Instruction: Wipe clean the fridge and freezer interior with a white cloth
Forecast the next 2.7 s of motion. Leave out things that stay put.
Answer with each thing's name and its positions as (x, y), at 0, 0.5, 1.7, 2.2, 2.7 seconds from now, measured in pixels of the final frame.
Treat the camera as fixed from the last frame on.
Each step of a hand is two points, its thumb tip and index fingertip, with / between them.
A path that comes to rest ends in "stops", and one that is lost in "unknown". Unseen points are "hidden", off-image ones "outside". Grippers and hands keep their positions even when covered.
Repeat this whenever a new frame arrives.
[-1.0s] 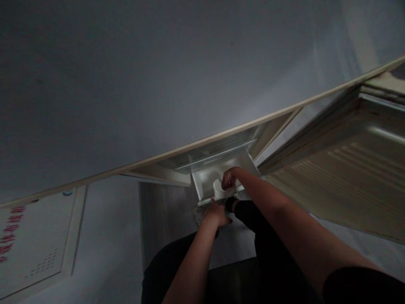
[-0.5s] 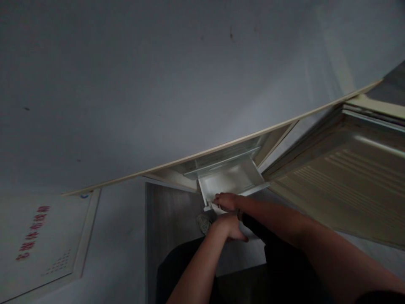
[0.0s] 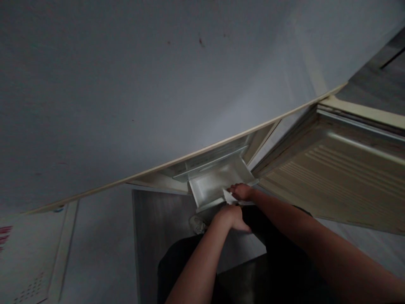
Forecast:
left hand: (251, 234)/(245, 220) (250, 236)/(246, 220) (253, 242)/(241, 230) (261, 244)/(245, 226) (247, 222)/(237, 212)
right hand: (233, 195)/(227, 192) (246, 164)/(239, 158) unknown

